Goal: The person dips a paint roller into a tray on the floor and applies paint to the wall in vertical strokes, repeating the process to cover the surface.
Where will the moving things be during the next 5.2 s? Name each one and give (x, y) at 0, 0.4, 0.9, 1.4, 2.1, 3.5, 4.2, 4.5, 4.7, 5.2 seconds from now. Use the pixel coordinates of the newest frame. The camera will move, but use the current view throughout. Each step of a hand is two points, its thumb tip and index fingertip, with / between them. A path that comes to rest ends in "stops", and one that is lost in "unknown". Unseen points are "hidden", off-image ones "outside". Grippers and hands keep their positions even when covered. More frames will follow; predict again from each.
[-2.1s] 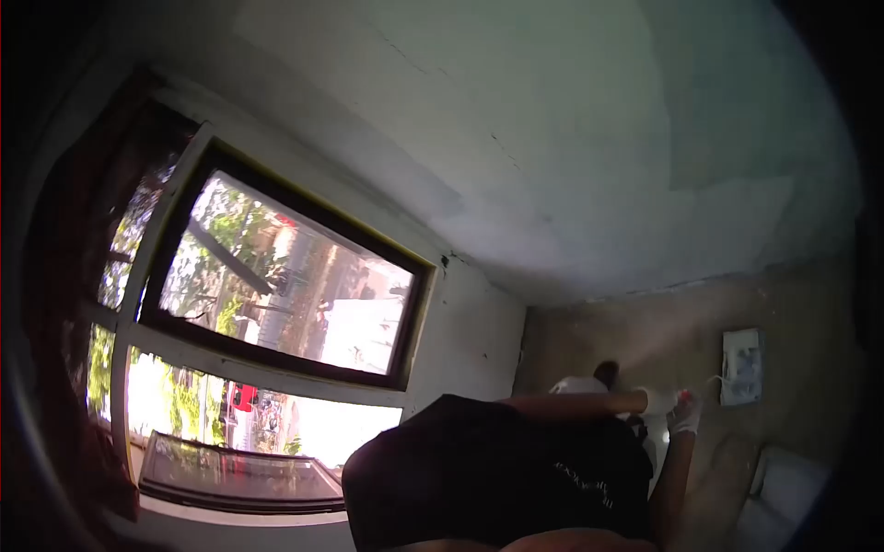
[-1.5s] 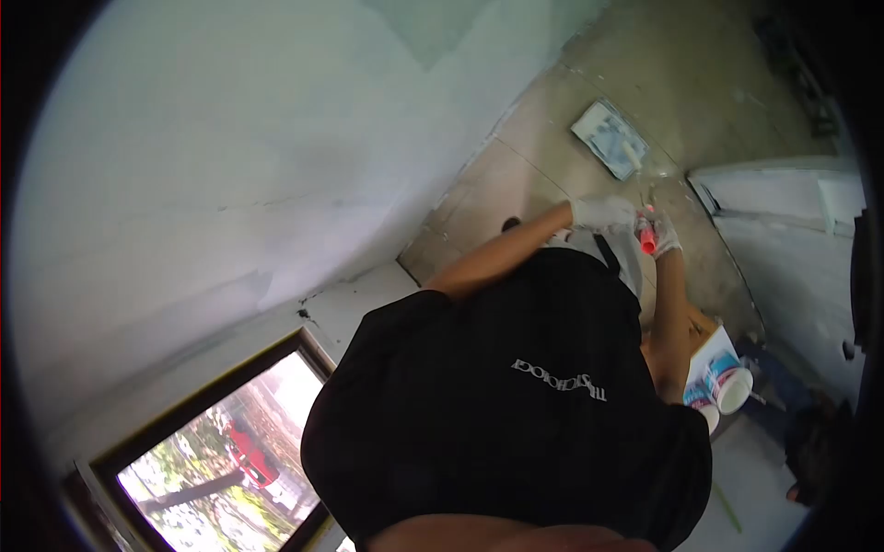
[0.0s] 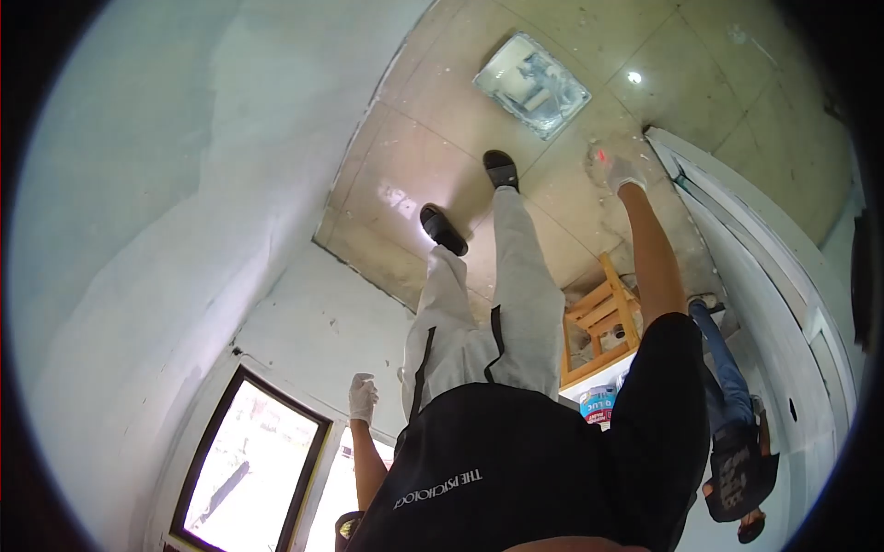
long paint roller with red handle: (564, 119) (552, 107) (590, 153) (575, 157) (295, 416) (168, 517) (152, 511) (151, 506) (154, 500) (172, 464)
left hand: (371, 383)/(371, 376) (373, 383)/(375, 376) (386, 389)/(388, 382) (385, 392)/(384, 382) (385, 439)/(380, 421) (198, 489)/(196, 479) (180, 485)/(177, 474) (181, 478)/(178, 468) (188, 473)/(186, 463) (224, 438)/(223, 427)
right hand: (605, 158)/(611, 165) (582, 139)/(589, 148) (621, 197)/(628, 198) (568, 152)/(569, 168) (390, 414)/(397, 412) (146, 543)/(150, 543) (132, 536)/(135, 535) (131, 530)/(134, 529) (131, 521)/(134, 520) (149, 483)/(154, 485)

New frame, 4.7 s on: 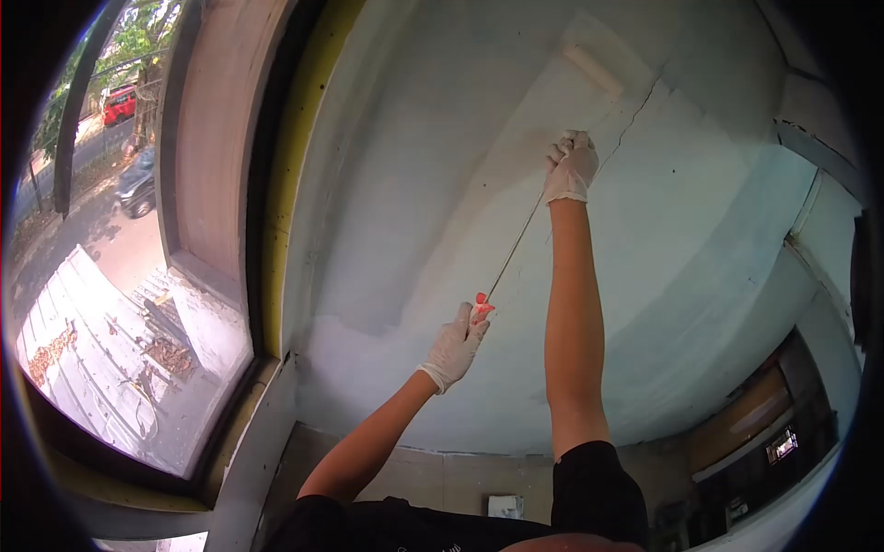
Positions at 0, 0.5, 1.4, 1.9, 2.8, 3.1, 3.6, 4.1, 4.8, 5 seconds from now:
long paint roller with red handle: (533, 214) (481, 292) (400, 422) (392, 427) (511, 266) (559, 191) (541, 190) (549, 156) (436, 343) (440, 331)
left hand: (486, 323)/(472, 321) (438, 396)/(426, 392) (386, 507)/(379, 502) (376, 516)/(368, 512) (463, 384)/(452, 380) (506, 311)/(492, 304) (493, 309)/(478, 303) (498, 273)/(485, 274) (402, 450)/(395, 448) (404, 441)/(396, 439)
right hand: (576, 134)/(570, 136) (515, 225)/(513, 232) (414, 376)/(413, 382) (404, 392)/(404, 398) (549, 197)/(542, 206) (602, 108)/(599, 113) (580, 112)/(577, 116) (589, 80)/(586, 81) (462, 288)/(460, 294) (470, 273)/(468, 280)

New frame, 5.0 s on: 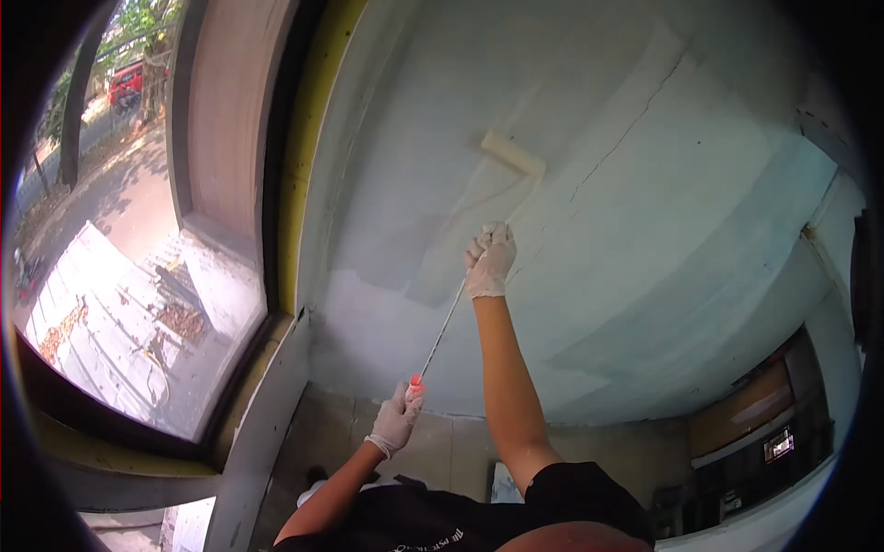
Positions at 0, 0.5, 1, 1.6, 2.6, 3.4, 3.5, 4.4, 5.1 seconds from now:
long paint roller with red handle: (463, 283) (575, 122) (476, 238) (386, 370) (550, 150) (465, 313) (440, 344) (434, 331) (381, 383)
left hand: (420, 398)/(412, 396) (516, 246)/(498, 244) (432, 351)/(422, 349) (361, 467)/(355, 463) (491, 270)/(475, 261) (432, 412)/(423, 409) (412, 441)/(403, 434) (398, 431)/(390, 422) (357, 470)/(352, 468)
right hand: (495, 224)/(493, 231) (616, 47)/(614, 52) (512, 170)/(509, 174) (402, 327)/(399, 332) (597, 83)/(597, 89) (493, 256)/(491, 262) (464, 293)/(461, 302) (460, 283)/(460, 293) (396, 342)/(394, 347)

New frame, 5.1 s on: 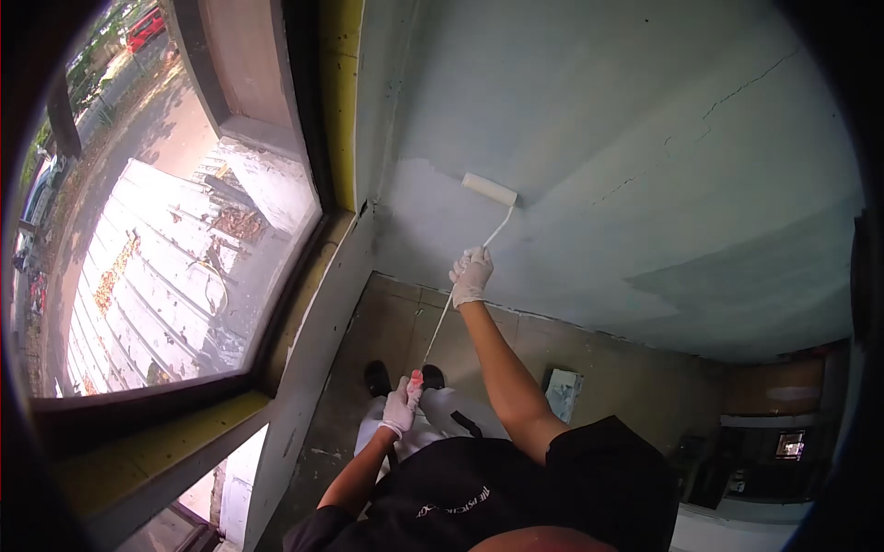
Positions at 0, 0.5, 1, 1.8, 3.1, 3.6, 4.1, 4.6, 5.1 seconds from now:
long paint roller with red handle: (453, 293) (530, 198) (731, 30) (480, 257) (540, 274) (512, 218) (490, 288) (517, 344) (630, 143)
left hand: (418, 389)/(412, 384) (462, 316)/(451, 306) (635, 160)/(610, 149) (441, 373)/(436, 366) (460, 362)/(464, 350) (505, 365)/(505, 358) (507, 406)/(509, 395) (392, 473)/(392, 469) (377, 495)/(375, 492)
right hand: (474, 247)/(472, 254) (574, 145)/(570, 159) unknown

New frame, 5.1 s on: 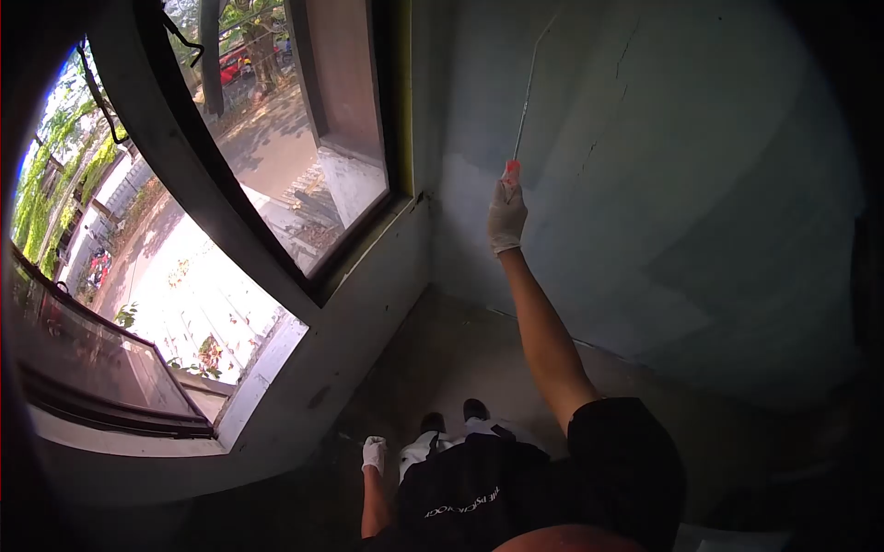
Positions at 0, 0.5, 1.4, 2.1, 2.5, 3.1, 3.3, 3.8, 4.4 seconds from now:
long paint roller with red handle: (529, 86) (502, 211) (582, 384) (610, 456) (598, 453) (616, 432) (621, 444) (617, 431) (619, 444)
left hand: (383, 442)/(382, 439) (381, 489)/(381, 485) (385, 431)/(384, 429) (508, 409)/(505, 408) (553, 391)/(550, 389) (557, 404)/(554, 403) (554, 407)/(552, 406) (556, 413)/(552, 412) (542, 421)/(538, 419)
right hand: (499, 186)/(501, 191) (470, 294)/(481, 284) (564, 443)/(567, 447) (599, 470)/(586, 478) (594, 471)/(582, 482) (616, 447)/(607, 458) (624, 461)/(615, 473) (619, 447)/(610, 458) (622, 458)/(612, 472)

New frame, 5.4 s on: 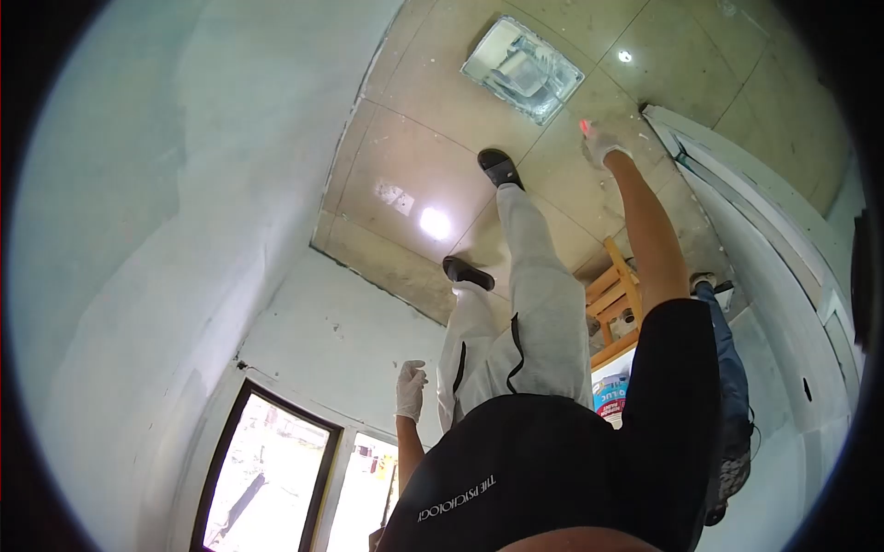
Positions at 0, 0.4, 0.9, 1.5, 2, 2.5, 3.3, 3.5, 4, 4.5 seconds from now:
long paint roller with red handle: (558, 99) (572, 131) (553, 200) (279, 490) (275, 530) outside (154, 548) (153, 537) (155, 547) (171, 517)
left hand: (423, 373)/(424, 364) (416, 380)/(416, 370) (421, 378)/(420, 365) (384, 476)/(375, 476) (347, 503)/(348, 503) (237, 521)/(235, 516) (178, 515)/(160, 492) (177, 498)/(167, 480) (179, 511)/(166, 492) (208, 487)/(204, 475)
right hand: (584, 125)/(595, 140) (597, 158)/(607, 174) (559, 229)/(564, 227) (385, 472)/(386, 467) (278, 544)/(273, 526) outside outside outside outside (153, 541)/(159, 539)

